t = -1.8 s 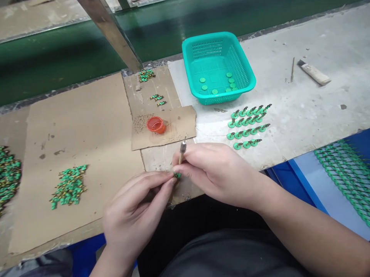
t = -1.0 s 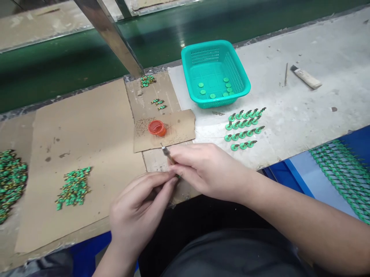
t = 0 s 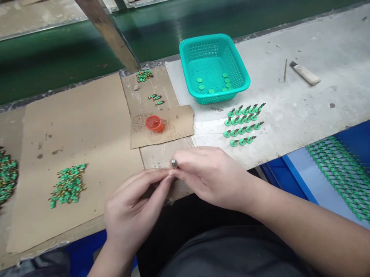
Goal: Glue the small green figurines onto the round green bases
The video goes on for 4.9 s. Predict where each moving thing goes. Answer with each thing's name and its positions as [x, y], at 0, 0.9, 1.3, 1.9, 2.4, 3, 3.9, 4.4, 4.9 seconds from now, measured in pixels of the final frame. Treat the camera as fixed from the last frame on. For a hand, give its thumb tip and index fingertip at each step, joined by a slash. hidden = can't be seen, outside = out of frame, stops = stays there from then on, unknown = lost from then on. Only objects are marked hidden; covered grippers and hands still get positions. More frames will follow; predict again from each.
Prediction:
wooden-handled glue brush: [174, 164] [181, 161] [191, 153] [202, 161] [198, 165] [297, 208] [258, 179] [206, 81] [202, 77]
round green base: hidden hidden [176, 171] [150, 235] [159, 226] [270, 130] [253, 139] stops
small green figurine: hidden hidden [174, 172] [143, 219] [152, 211] [212, 169] [258, 137] stops
left hand: [167, 177]/[172, 178] [168, 177]/[173, 178] [170, 176]/[172, 176] [127, 223]/[143, 211] [144, 214]/[149, 203] [268, 124]/[265, 129] [259, 216]/[229, 234] unknown
right hand: [174, 171]/[181, 186] [174, 170]/[179, 181] [181, 165]/[184, 171] [191, 168]/[193, 174] [191, 174]/[191, 179] [289, 216]/[286, 224] [246, 192]/[237, 195] [190, 81]/[193, 73] [190, 85]/[195, 81]

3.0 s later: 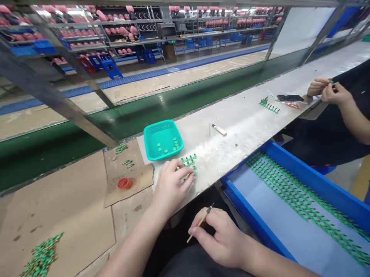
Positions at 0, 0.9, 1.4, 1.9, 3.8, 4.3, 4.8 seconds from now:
wooden-handled glue brush: [200, 223] [178, 211] [163, 148] [159, 148] [155, 229] [134, 243] [139, 241]
small green figurine: [156, 211] [193, 179] stops
small green figurine: hidden hidden hidden hidden hidden [95, 255] [110, 245]
left hand: [189, 173]/[192, 175] [175, 234]/[165, 257] unknown
right hand: [194, 229]/[192, 236] [170, 221]/[165, 224] [153, 150]/[155, 144] [151, 155]/[155, 151] [140, 224]/[141, 231] [112, 245]/[111, 252] [113, 241]/[117, 247]

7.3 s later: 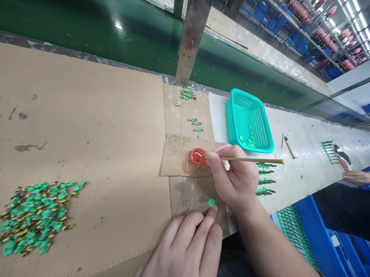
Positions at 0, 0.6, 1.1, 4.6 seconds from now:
wooden-handled glue brush: [243, 159] [283, 217] [256, 239] [256, 231]
left hand: [208, 230]/[214, 229] [212, 238]/[215, 228] [211, 238]/[218, 227] [212, 238]/[218, 222]
right hand: [208, 155]/[213, 167] [238, 190]/[235, 198] [236, 220]/[230, 226] [242, 216]/[234, 220]

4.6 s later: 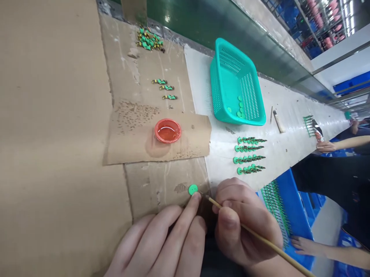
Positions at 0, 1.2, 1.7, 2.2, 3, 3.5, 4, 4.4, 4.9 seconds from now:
wooden-handled glue brush: [249, 229] [253, 221] [253, 219] [262, 207] [227, 219] [271, 220] [262, 187] [247, 188] [227, 172]
round green base: [193, 189] [193, 189] [193, 189] [193, 189] [193, 202] [194, 199] stops
small green figurine: [202, 197] hidden [202, 197] [194, 207] [174, 232] [199, 206] [196, 203] stops
right hand: [230, 209]/[218, 218] [227, 202]/[223, 214] [221, 200]/[219, 210] [236, 194]/[236, 190] [205, 205]/[201, 219] [265, 209]/[259, 196] [251, 196]/[275, 204] [248, 208]/[241, 212] [221, 196]/[221, 212]

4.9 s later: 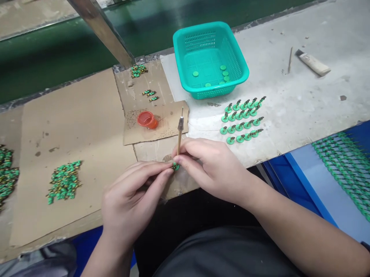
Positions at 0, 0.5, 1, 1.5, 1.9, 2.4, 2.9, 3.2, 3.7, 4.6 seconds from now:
wooden-handled glue brush: [180, 138] [181, 140] [177, 141] [170, 143] [173, 146] [183, 148] [175, 159] [207, 142] [202, 152] [246, 199]
round green base: [176, 165] [176, 165] [176, 165] hidden hidden hidden hidden [176, 167] [158, 201] [215, 149]
small green figurine: [174, 167] [173, 169] [173, 169] hidden hidden hidden hidden [172, 168] [144, 200] [213, 148]
left hand: [168, 172]/[173, 170] [168, 171]/[172, 169] [166, 172]/[172, 170] [166, 172]/[172, 170] [167, 171]/[172, 172] [168, 171]/[173, 169] [166, 172]/[172, 172] [167, 170]/[171, 169] [135, 196]/[141, 196] [213, 148]/[205, 151]
right hand: [174, 157]/[177, 169] [173, 158]/[187, 167] [168, 158]/[182, 171] [167, 160]/[182, 173] [169, 160]/[176, 174] [171, 164]/[179, 177] [169, 167]/[183, 182] [187, 154]/[194, 168] [187, 164]/[196, 174] [235, 218]/[247, 229]

